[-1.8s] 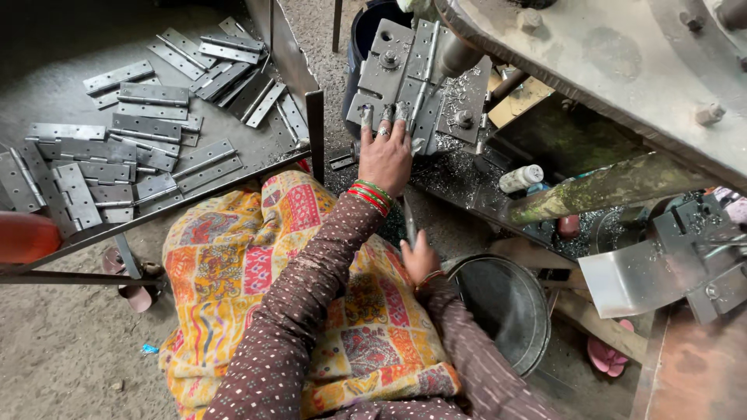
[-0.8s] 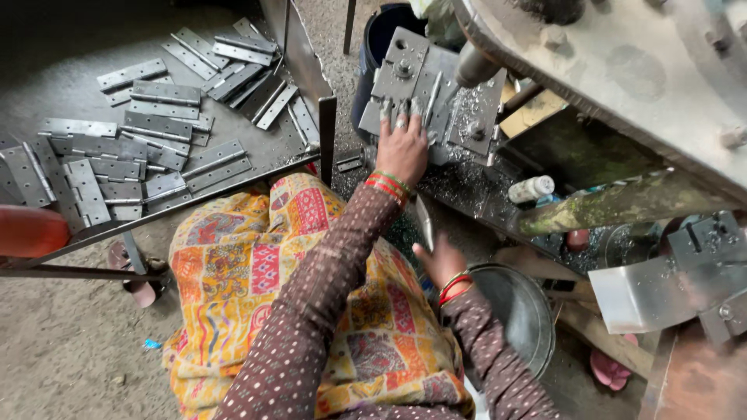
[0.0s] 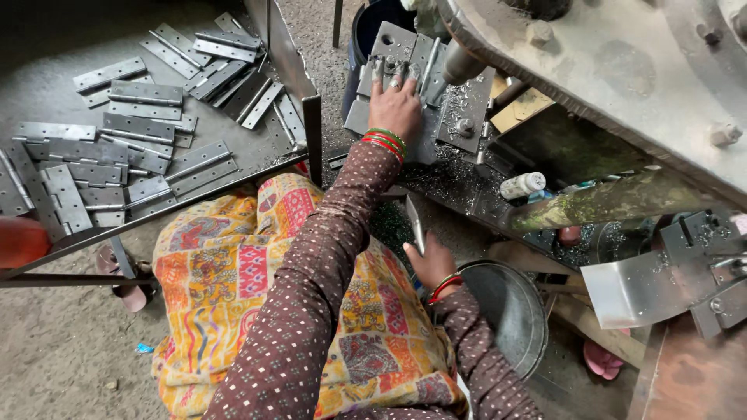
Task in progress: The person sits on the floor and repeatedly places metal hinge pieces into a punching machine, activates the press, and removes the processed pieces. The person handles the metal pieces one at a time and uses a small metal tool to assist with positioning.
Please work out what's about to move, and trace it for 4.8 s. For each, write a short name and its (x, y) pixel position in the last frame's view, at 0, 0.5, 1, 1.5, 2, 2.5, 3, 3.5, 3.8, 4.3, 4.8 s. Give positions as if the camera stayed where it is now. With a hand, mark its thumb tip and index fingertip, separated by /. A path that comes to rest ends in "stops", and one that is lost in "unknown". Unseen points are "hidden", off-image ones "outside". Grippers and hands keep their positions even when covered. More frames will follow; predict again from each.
metal press lever handle: (416, 224) (413, 211) (416, 223) (420, 215) (415, 216) (409, 228) (406, 228) (411, 227) (411, 227) (408, 227) (403, 233)
steel butt hinge: (430, 68) (421, 76) (419, 170) (399, 124) (415, 120) (418, 117) (418, 118) (420, 98) (419, 97) (428, 83) (427, 71)
left hand: (412, 105)/(413, 101) (406, 121)/(405, 120) (408, 172)/(408, 167) (393, 142)/(384, 110) (408, 152)/(405, 133) (410, 149)/(407, 131) (407, 147)/(404, 133) (410, 134)/(407, 122) (410, 138)/(407, 128) (411, 137)/(410, 127) (411, 113)/(411, 106)
right hand: (406, 247)/(426, 240) (418, 233)/(434, 224) (427, 229)/(441, 219) (427, 231)/(436, 224) (422, 232)/(434, 225) (400, 246)/(419, 237) (397, 245)/(414, 234) (404, 244)/(421, 236) (404, 244)/(426, 232) (399, 247)/(419, 234) (399, 244)/(413, 238)

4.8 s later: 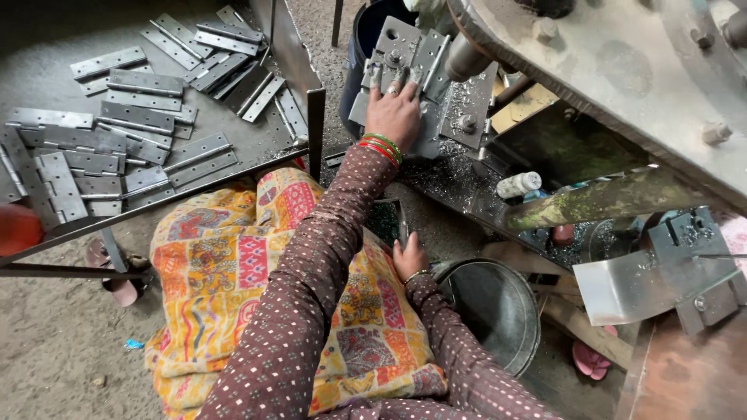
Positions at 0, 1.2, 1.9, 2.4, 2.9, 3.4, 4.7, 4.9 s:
metal press lever handle: (403, 226) (420, 202) (417, 209) (414, 214) (415, 214) (413, 218) (415, 206) (418, 209)
steel butt hinge: (434, 64) (429, 57) (429, 57) (429, 57) (435, 51) (433, 56) (434, 42) hidden
steel butt hinge: (219, 72) hidden (271, 110) (411, 134) (423, 109) (421, 112) (421, 96) (425, 94)
left hand: (417, 104)/(417, 97) (218, 79)/(220, 70) (240, 132)/(232, 119) (369, 165)/(365, 136) (408, 148)/(406, 129) (403, 146)/(402, 132) (405, 132)/(402, 122) (412, 125)/(407, 117)
right hand: (398, 237)/(412, 232) (410, 228)/(422, 228) (406, 231)/(426, 229) (404, 236)/(425, 234) (406, 238)/(422, 231) stops

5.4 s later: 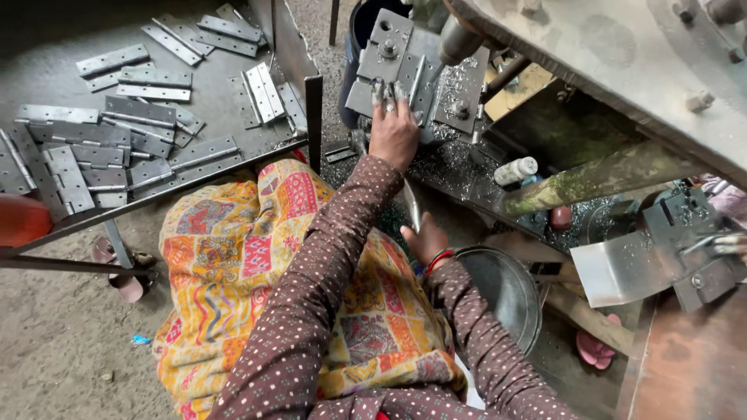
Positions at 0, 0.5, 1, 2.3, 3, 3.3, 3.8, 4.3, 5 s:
steel butt hinge: (417, 84) (417, 76) (428, 62) (427, 137) (399, 97) (416, 97) (419, 95) (420, 76) (427, 58)
left hand: (403, 114)/(401, 103) (402, 118)/(400, 110) (410, 107)/(409, 101) (408, 153)/(411, 144) (381, 131)/(376, 106) (407, 130)/(404, 108) (407, 130)/(404, 110) (404, 113)/(405, 96) (409, 111)/(409, 102)

